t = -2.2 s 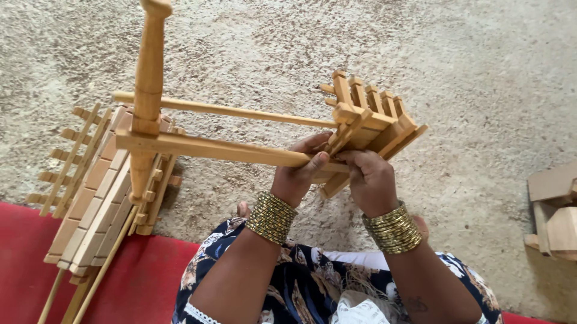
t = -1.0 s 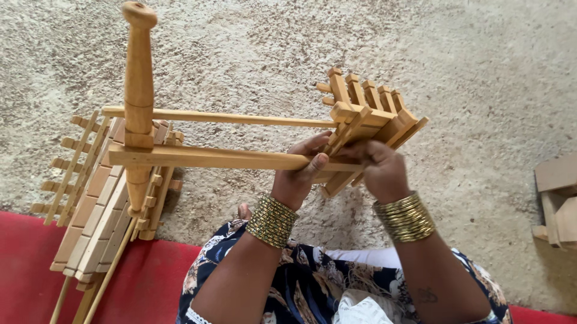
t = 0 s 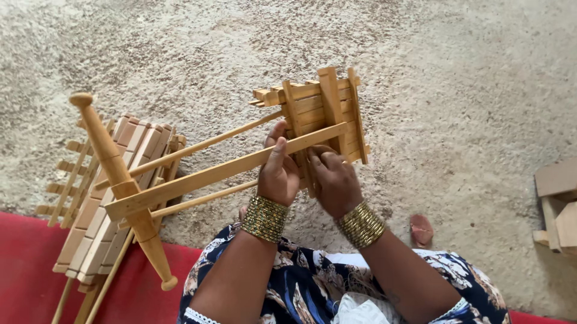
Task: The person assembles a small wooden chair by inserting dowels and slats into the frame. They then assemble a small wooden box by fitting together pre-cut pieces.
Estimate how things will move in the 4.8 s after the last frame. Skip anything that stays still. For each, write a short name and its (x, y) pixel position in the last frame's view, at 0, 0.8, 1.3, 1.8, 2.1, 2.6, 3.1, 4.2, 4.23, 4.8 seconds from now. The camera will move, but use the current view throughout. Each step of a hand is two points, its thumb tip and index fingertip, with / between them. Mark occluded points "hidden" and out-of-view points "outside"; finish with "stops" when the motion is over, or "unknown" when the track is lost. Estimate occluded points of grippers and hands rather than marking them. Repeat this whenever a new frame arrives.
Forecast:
small folded piece of sandpaper: (316, 151) (316, 187) (319, 175) (316, 186) (340, 173) (356, 150) (348, 155) (362, 153) (362, 151) (349, 159)
left hand: (282, 139)/(286, 122) (277, 142)/(280, 125) (298, 146)/(305, 127) (299, 143)/(313, 128) (294, 143)/(303, 127) (305, 146)/(309, 136) (303, 145)/(307, 134) (292, 143)/(303, 129) (290, 142)/(304, 128) (264, 156)/(313, 122)
right hand: (317, 164)/(317, 154) (320, 197)/(317, 191) (316, 196)/(314, 182) (316, 197)/(308, 191) (359, 169)/(345, 176) (362, 160)/(356, 154) (349, 167)/(345, 163) (361, 168)/(361, 156) (361, 167)/(361, 154) (345, 161)/(346, 156)

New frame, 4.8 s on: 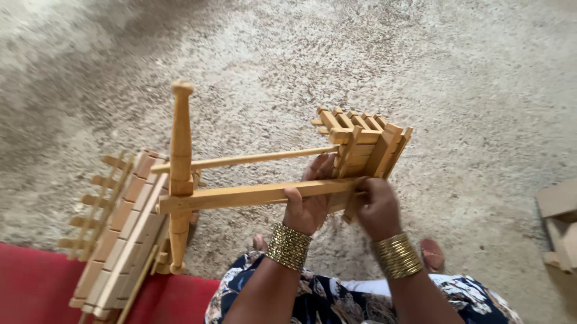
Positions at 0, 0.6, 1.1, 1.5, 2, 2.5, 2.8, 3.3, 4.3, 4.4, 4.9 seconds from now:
wooden toy bullock cart with empty slatted bed: (281, 191) (285, 189) (289, 176) (271, 183) (294, 171) (301, 185) (295, 186) (283, 187) (250, 186) (242, 187) (250, 174)
small folded piece of sandpaper: (360, 187) (327, 182) (291, 175) (252, 169) (294, 171) (387, 184) (411, 185) (367, 201) hidden hidden hidden
left hand: (284, 188)/(325, 154) (299, 187)/(335, 153) (312, 152)/(345, 143) (287, 171)/(282, 160) (330, 160)/(353, 155) (344, 184)/(349, 163) (337, 183)/(337, 163) (306, 176)/(289, 170) (265, 178)/(264, 177) (269, 182)/(259, 176) (283, 173)/(275, 160)
right hand: (356, 189)/(357, 184) (340, 184)/(333, 171) (308, 180)/(292, 161) (264, 197)/(250, 180) (304, 183)/(295, 165) (401, 184)/(395, 185) (409, 185)/(409, 180) (362, 220)/(360, 223) (375, 217)/(371, 217) (398, 208)/(391, 211) (348, 224)/(333, 222)

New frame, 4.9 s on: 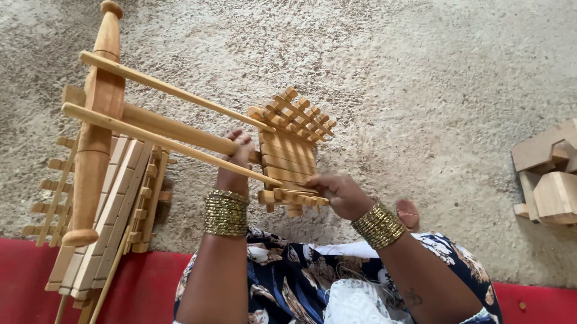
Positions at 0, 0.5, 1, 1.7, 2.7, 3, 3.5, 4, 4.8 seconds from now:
wooden toy bullock cart with empty slatted bed: (216, 144) (221, 145) (232, 157) (240, 159) (237, 158) (237, 160) (234, 161) (231, 163) (228, 157)
small folded piece of sandpaper: hidden hidden hidden (288, 208) (300, 192) (299, 191) (306, 167) (351, 143) (344, 159)
left hand: (252, 142)/(243, 128) (262, 144)/(262, 133) (276, 153)/(284, 142) (284, 156)/(290, 139) (282, 155)/(289, 145) (282, 157)/(288, 146) (280, 158)/(287, 148) (278, 157)/(285, 147) (277, 153)/(281, 138)
right hand: (320, 188)/(306, 187) (321, 194)/(304, 194) (318, 200)/(308, 195) (302, 203)/(289, 199) (304, 200)/(299, 197) (302, 193)/(305, 192) (305, 170)/(301, 159) (349, 131)/(347, 129) (334, 160)/(354, 140)

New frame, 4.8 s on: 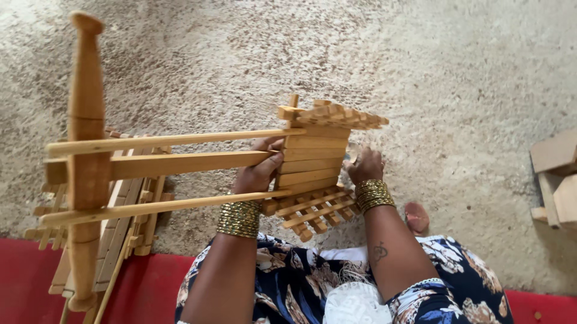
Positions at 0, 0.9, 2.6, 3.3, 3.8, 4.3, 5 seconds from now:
wooden toy bullock cart with empty slatted bed: (230, 159) (240, 155) (264, 154) (172, 165) outside (17, 269) (5, 276)
small folded piece of sandpaper: (351, 159) hidden hidden hidden hidden (107, 177) (286, 174)
left hand: (280, 155)/(285, 138) (293, 149)/(297, 134) (275, 186)/(275, 175) (169, 187)/(211, 185) (12, 248)/(37, 245) (57, 256)/(68, 257) (51, 264)/(50, 257)
right hand: (340, 161)/(361, 140) (328, 139)/(320, 137) (346, 97)/(347, 91) (251, 66)/(241, 55) (135, 147)/(105, 144) (98, 173)/(94, 171) (282, 170)/(274, 173)

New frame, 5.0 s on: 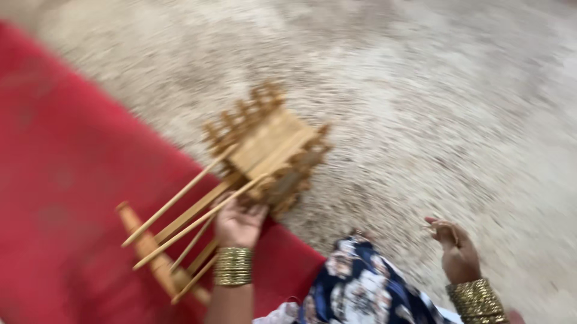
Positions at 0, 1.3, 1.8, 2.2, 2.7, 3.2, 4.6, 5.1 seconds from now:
wooden toy bullock cart with empty slatted bed: (227, 184) hidden hidden hidden hidden (204, 173) stops
small folded piece of sandpaper: (442, 229) outside outside outside outside hidden (508, 256) (505, 249)
wooden toy truck with pale roof: hidden outside outside outside (525, 294) (452, 246) (452, 245) (438, 233)
left hand: (234, 193)/(238, 188) outside outside outside (447, 246)/(457, 252) (425, 243)/(431, 236) (452, 233)/(420, 219) (435, 228)/(403, 210)
right hand: (440, 224)/(428, 222) outside outside outside outside/(570, 319) (469, 277)/(479, 258) (516, 252)/(512, 232) (512, 249)/(508, 227)

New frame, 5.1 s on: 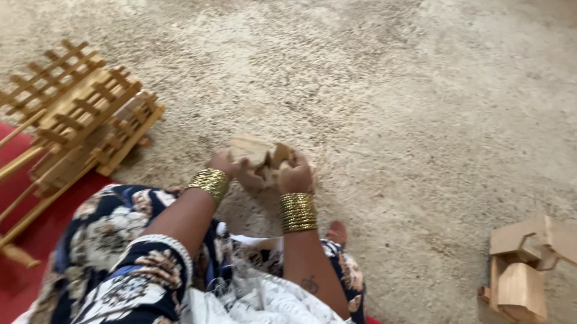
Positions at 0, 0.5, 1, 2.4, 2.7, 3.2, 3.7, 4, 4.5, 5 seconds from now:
small folded piece of sandpaper: (282, 155) (293, 160) (322, 171) hidden hidden hidden (313, 155) (287, 147) (288, 151) (266, 146)
wooden toy truck with pale roof: (263, 162) (270, 163) (277, 166) (276, 171) (274, 171) (263, 157) (267, 154) (264, 153) stops
left hand: (256, 157)/(235, 148) (262, 162)/(248, 153) (265, 156)/(264, 158) (262, 159)/(271, 163) (261, 156)/(270, 160) (250, 145)/(259, 144) (249, 142)/(262, 140) (254, 144)/(267, 141) (256, 143)/(266, 140) (259, 145)/(269, 143)
right hand: (284, 152)/(284, 136) (295, 157)/(302, 147) (321, 170)/(325, 163) (307, 175)/(309, 167) (296, 169)/(307, 157) (282, 165)/(294, 152) (309, 156)/(310, 152) (284, 152)/(290, 143) (295, 154)/(289, 140) (267, 151)/(267, 145)

